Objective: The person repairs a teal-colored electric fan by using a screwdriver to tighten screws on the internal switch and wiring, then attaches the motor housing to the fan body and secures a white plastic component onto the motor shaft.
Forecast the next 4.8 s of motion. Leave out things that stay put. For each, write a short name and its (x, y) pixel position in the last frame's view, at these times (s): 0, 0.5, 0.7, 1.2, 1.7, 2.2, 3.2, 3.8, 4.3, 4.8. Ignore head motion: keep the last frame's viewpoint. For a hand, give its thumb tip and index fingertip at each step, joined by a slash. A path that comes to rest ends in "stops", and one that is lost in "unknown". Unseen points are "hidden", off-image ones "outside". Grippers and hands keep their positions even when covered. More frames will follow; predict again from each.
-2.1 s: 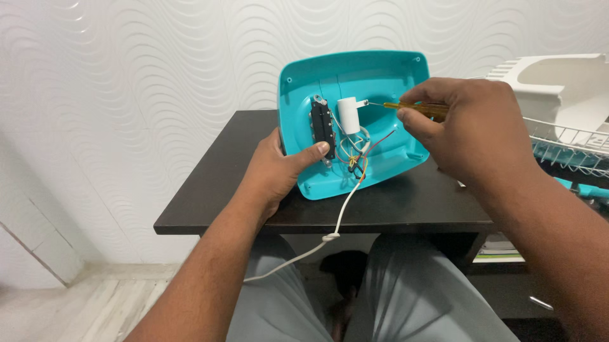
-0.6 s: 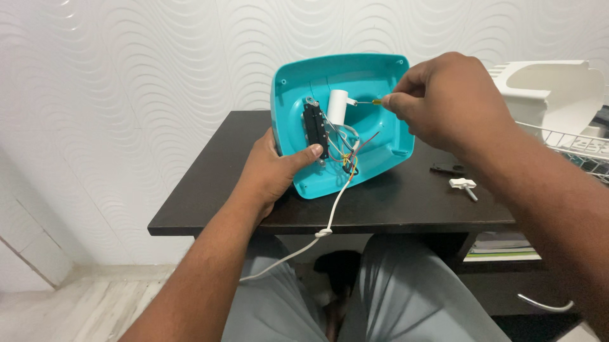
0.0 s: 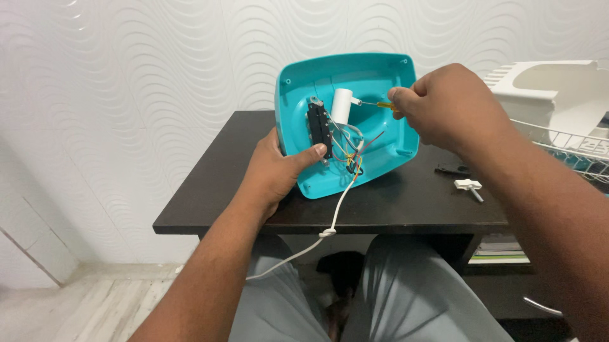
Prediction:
yellow-handled screwdriver: (387, 105) (365, 89) (350, 93) (359, 141) (369, 178) (365, 179) (364, 168) (363, 176) (349, 167) (346, 167)
right hand: (392, 94)/(404, 115) (342, 98)/(367, 85) (334, 109)/(352, 100) (371, 149)/(380, 151) (361, 183)/(364, 165) (355, 183)/(356, 167) (353, 173)/(369, 162) (350, 185)/(374, 164) (357, 171)/(369, 178) (353, 167)/(368, 181)

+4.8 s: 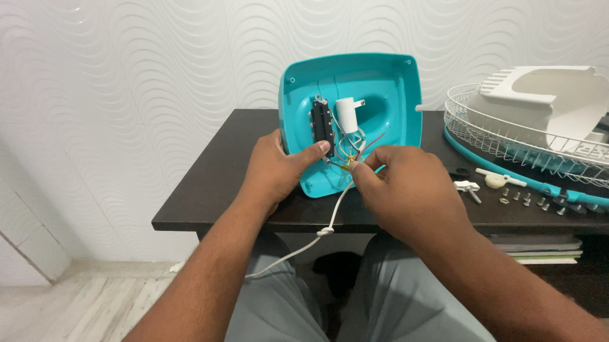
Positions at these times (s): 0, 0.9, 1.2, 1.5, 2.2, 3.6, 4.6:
yellow-handled screwdriver: (347, 167) (342, 166) (341, 167) (337, 165) (417, 186) (598, 212) (602, 209)
left hand: (326, 146)/(313, 142) (320, 137)/(318, 139) (317, 138)/(315, 141) (318, 138)/(315, 139) (316, 139)/(312, 140) (314, 136)/(305, 152) (315, 137)/(306, 151)
right hand: (354, 168)/(368, 181) (348, 167)/(360, 173) (341, 185)/(357, 179) (344, 172)/(360, 177) (389, 194)/(419, 191) (556, 222)/(563, 206) (550, 218)/(549, 216)

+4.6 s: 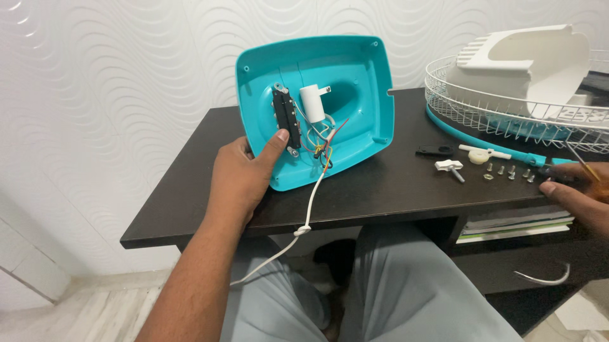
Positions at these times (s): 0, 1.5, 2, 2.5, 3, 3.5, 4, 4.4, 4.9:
yellow-handled screwdriver: (592, 174) (565, 165) (565, 167) (566, 168) (565, 167) (564, 172) (563, 168) (582, 171) (576, 169)
right hand: (540, 189)/(540, 186) (537, 180)/(531, 169) (538, 180)/(528, 175) (540, 180)/(530, 177) (542, 181)/(534, 176) (544, 182)/(536, 183) (535, 181)/(531, 181) (546, 189)/(549, 183) (544, 184)/(543, 181)

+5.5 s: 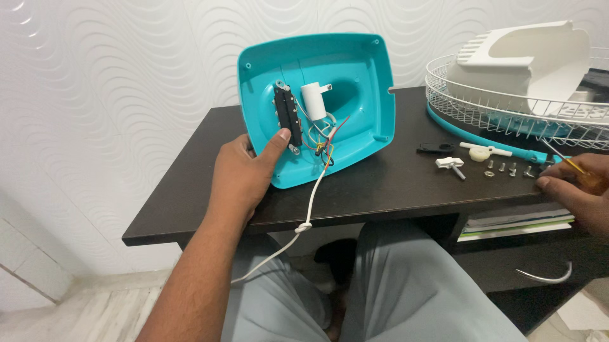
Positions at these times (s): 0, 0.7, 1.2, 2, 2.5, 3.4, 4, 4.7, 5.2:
yellow-handled screwdriver: (576, 168) (574, 161) (572, 156) (559, 159) (556, 158) (554, 159) (543, 165) (522, 152) (521, 157)
right hand: (544, 182)/(541, 180) (574, 182)/(571, 180) (538, 168)/(533, 167) (534, 177)/(533, 184) (532, 175)/(532, 180) (532, 180)/(528, 177) (525, 174)/(527, 184) (533, 182)/(539, 171) (548, 192)/(557, 180)

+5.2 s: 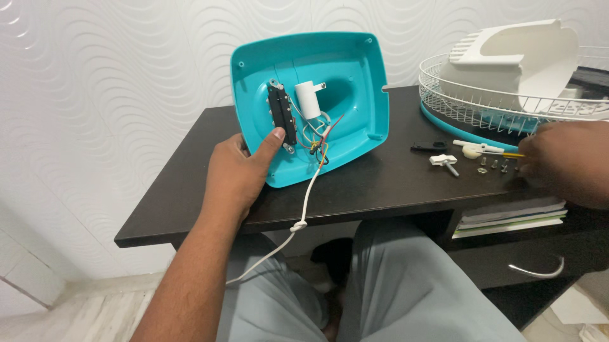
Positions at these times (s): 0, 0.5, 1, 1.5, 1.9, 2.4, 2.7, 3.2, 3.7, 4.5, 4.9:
yellow-handled screwdriver: (514, 155) (580, 131) (524, 170) (509, 186) (541, 185) (550, 164) (537, 151) (525, 151) (561, 138) (373, 120) (316, 69)
small metal screw: hidden hidden hidden hidden hidden hidden hidden hidden hidden (331, 131) (284, 90)
left hand: (282, 131)/(274, 149) (284, 133)/(269, 141) (410, 146)/(397, 133) (474, 204)/(473, 200) (472, 190)/(475, 194) (461, 175)/(458, 183) (396, 150)/(395, 152) (383, 157)/(381, 160) (369, 143)/(372, 146) (284, 98)/(254, 84) (291, 115)/(264, 103)
right hand: (541, 189)/(550, 177) (553, 162)/(531, 177) (509, 184)/(491, 198) (481, 215)/(448, 233) (484, 196)/(477, 198) (507, 181)/(504, 183) (523, 170)/(520, 176) (519, 171)/(513, 177) (521, 161)/(533, 168) (339, 134)/(345, 126) (290, 89)/(294, 84)

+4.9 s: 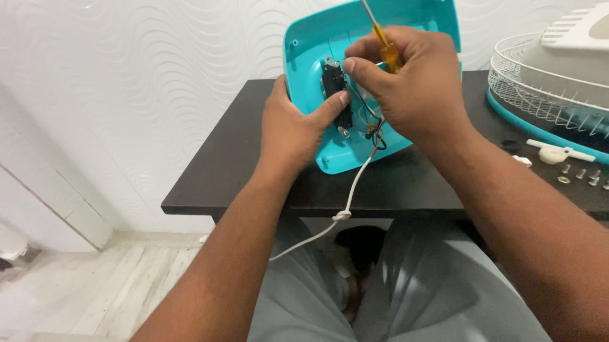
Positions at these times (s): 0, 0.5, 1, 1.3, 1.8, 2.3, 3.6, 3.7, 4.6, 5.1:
yellow-handled screwdriver: (384, 43) (374, 45) (361, 50) (355, 50) (355, 59) (357, 53) (359, 56) (362, 59) (364, 49) (381, 61)
small metal screw: (344, 66) (333, 62) (328, 64) (327, 63) (327, 60) hidden (332, 61) stops
right hand: (351, 66)/(356, 60) (340, 66)/(342, 61) (334, 69)/(340, 64) (332, 58)/(348, 65) (337, 65)/(337, 61) (326, 59)/(340, 52) (319, 71)/(336, 43) (331, 71)/(337, 50) (325, 59)/(350, 50) (367, 64)/(373, 38)

